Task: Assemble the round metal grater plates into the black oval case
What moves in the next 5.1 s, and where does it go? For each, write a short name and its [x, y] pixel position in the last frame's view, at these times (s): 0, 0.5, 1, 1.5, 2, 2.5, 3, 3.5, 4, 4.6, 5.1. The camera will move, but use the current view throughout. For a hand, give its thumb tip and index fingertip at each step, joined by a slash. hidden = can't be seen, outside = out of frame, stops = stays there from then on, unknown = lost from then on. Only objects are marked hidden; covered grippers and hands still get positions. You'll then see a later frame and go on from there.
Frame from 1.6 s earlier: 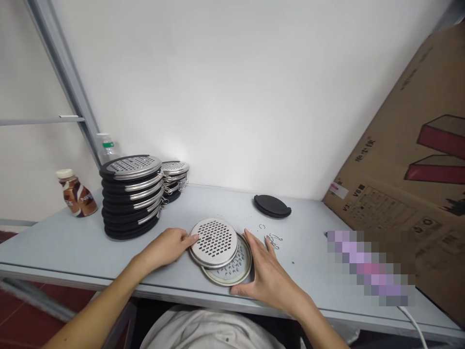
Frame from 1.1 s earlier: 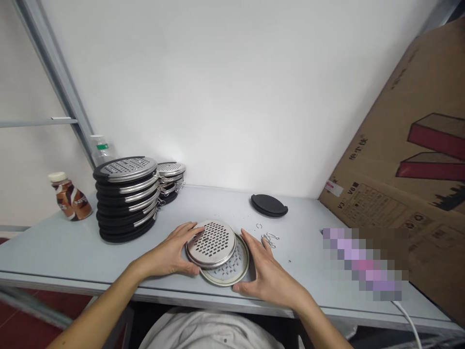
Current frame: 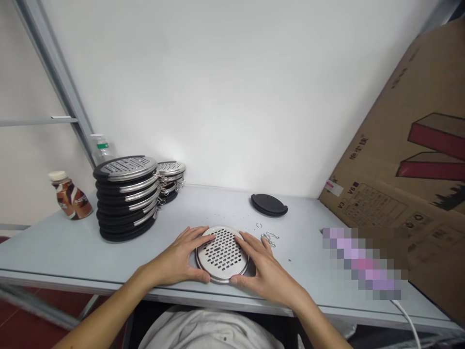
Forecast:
perforated round steel plate: [222, 252] [223, 251] [223, 252] [223, 251] [223, 251] [221, 248] [208, 229] [209, 230] [218, 239] [221, 243] [225, 246]
round spiked metal tray: [222, 259] [224, 258] [223, 257] [223, 257] [223, 257] [221, 254] [208, 234] [209, 234] [218, 244] [221, 248] hidden
black oval plastic case: [269, 205] [269, 205] [269, 205] [269, 205] [269, 205] [268, 199] [256, 224] [257, 248] [233, 250] [231, 254] [230, 252]
left hand: [209, 284]/[215, 238] [210, 283]/[216, 237] [210, 283]/[217, 238] [210, 282]/[216, 238] [209, 284]/[216, 238] [209, 282]/[214, 236] [203, 251]/[198, 220] [205, 252]/[200, 223] [207, 265]/[210, 232] [207, 260]/[211, 228] [207, 271]/[211, 229]
right hand: [233, 282]/[235, 236] [232, 284]/[235, 234] [232, 283]/[235, 235] [232, 283]/[236, 234] [266, 218]/[268, 208] [275, 212]/[270, 206] [280, 241]/[272, 228] [284, 255]/[270, 234] [248, 265]/[247, 231] [244, 277]/[249, 232] [242, 278]/[247, 233]

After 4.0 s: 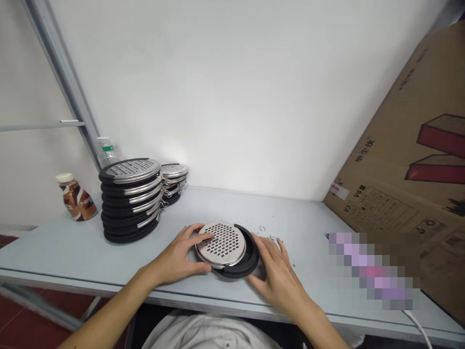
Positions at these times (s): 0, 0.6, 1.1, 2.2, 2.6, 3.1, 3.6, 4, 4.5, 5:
perforated round steel plate: [221, 242] [224, 246] [228, 249] [228, 251] [229, 250] [225, 239] [221, 245] hidden hidden hidden
black oval plastic case: [237, 254] [235, 258] [234, 256] [233, 257] [232, 256] [227, 246] [223, 253] [226, 244] [228, 255] [228, 257]
left hand: [210, 269]/[213, 235] [210, 264]/[214, 231] [210, 275]/[214, 232] [212, 272]/[214, 231] [211, 273]/[214, 231] [201, 247]/[211, 228] [200, 247]/[206, 230] [205, 239]/[207, 223] [210, 247]/[212, 228] [213, 270]/[217, 236]
right hand: [252, 270]/[250, 234] [248, 282]/[253, 236] [246, 283]/[251, 237] [245, 282]/[249, 237] [247, 283]/[251, 243] [247, 280]/[241, 247] [237, 280]/[234, 251] [249, 254]/[241, 251] [245, 273]/[251, 243] [244, 283]/[248, 252]

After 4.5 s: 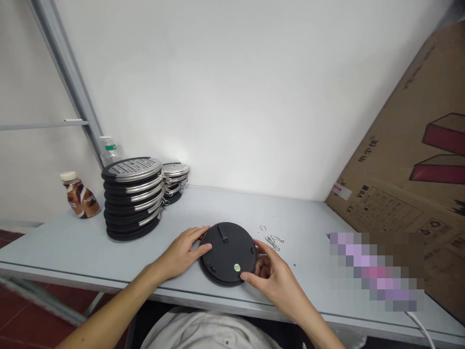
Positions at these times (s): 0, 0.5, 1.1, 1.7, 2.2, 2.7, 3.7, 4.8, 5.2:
small metal snap hook: hidden hidden hidden hidden [261, 227] [264, 230] [230, 235] [231, 244] [230, 244]
left hand: [210, 245]/[213, 227] [213, 268]/[217, 234] [212, 280]/[220, 240] [213, 281]/[220, 240] [225, 256]/[225, 236] [258, 245]/[255, 236] [222, 234]/[234, 231] [227, 239]/[235, 241] [226, 238]/[233, 240]
right hand: [245, 272]/[251, 242] [244, 282]/[249, 251] [249, 272]/[254, 254] [266, 243]/[262, 246] [263, 229]/[263, 231] [271, 232]/[265, 231] [238, 238]/[234, 238] [236, 246]/[234, 247] [235, 249]/[232, 248]

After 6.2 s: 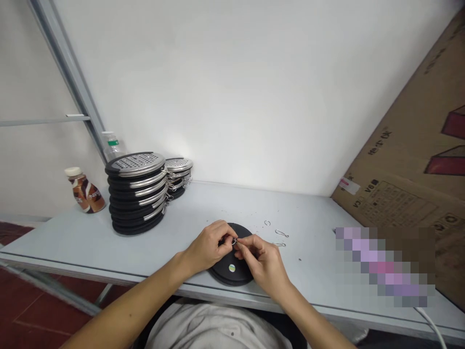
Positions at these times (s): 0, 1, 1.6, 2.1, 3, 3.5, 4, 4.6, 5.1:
small metal snap hook: [235, 241] [235, 236] [237, 237] [236, 238] [237, 237] [237, 235] [240, 241] [239, 238] [245, 230]
left hand: [230, 238]/[236, 242] [234, 232]/[235, 235] [234, 233]/[235, 236] [234, 235]/[235, 237] [231, 238]/[239, 238] [228, 228]/[236, 226] [236, 239]/[241, 237] [234, 235]/[238, 233] [232, 245]/[243, 234]
right hand: [240, 246]/[236, 247] [242, 242]/[237, 239] [241, 243]/[236, 232] [241, 244]/[232, 242] [244, 244]/[234, 245] [242, 241]/[235, 243] [239, 245]/[238, 227] [239, 243]/[238, 236] [248, 234]/[247, 236]

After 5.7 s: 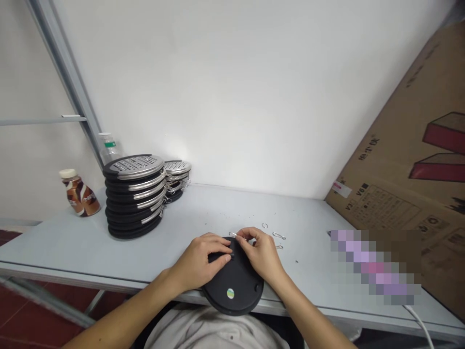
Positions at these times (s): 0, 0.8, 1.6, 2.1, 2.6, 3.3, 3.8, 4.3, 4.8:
left hand: [229, 257]/[237, 253] [226, 236]/[232, 239] [223, 238]/[230, 239] [223, 239]/[230, 241] [224, 241]/[231, 242] [228, 239]/[236, 241] [227, 237]/[236, 239] [227, 237]/[236, 235] [231, 307]/[242, 259]
right hand: [240, 235]/[237, 237] [240, 239]/[231, 241] [242, 243]/[232, 243] [242, 244]/[232, 244] [241, 245]/[232, 247] [243, 243]/[239, 252] [245, 244]/[237, 242] [247, 243]/[240, 236] [249, 245]/[239, 241]

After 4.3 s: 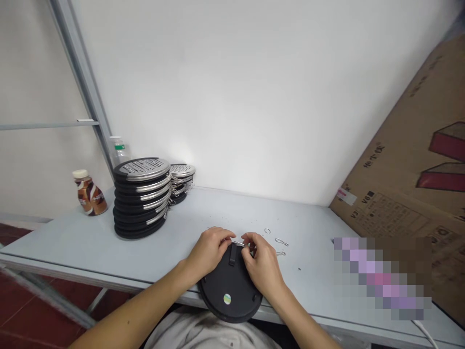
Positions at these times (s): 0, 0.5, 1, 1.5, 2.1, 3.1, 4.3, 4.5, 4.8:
perforated round steel plate: hidden hidden hidden [226, 242] [213, 240] [222, 245] [230, 243] [234, 244] [236, 247]
black oval plastic case: [230, 282] [232, 281] [232, 280] [222, 237] [209, 245] [218, 250] [225, 248] [229, 248] [231, 251]
left hand: [229, 241]/[238, 239] [231, 310]/[244, 263] [226, 316]/[256, 284] [214, 231]/[215, 218] [196, 230]/[200, 217] [219, 247]/[219, 231] [214, 246]/[216, 221] [218, 246]/[215, 221] [220, 249]/[217, 222]
right hand: [249, 247]/[242, 240] [251, 249]/[241, 245] [252, 246]/[243, 243] [259, 230]/[249, 227] [259, 246]/[261, 229] [272, 245]/[266, 244] [254, 248]/[247, 231] [256, 236]/[254, 227] [251, 237]/[245, 234]

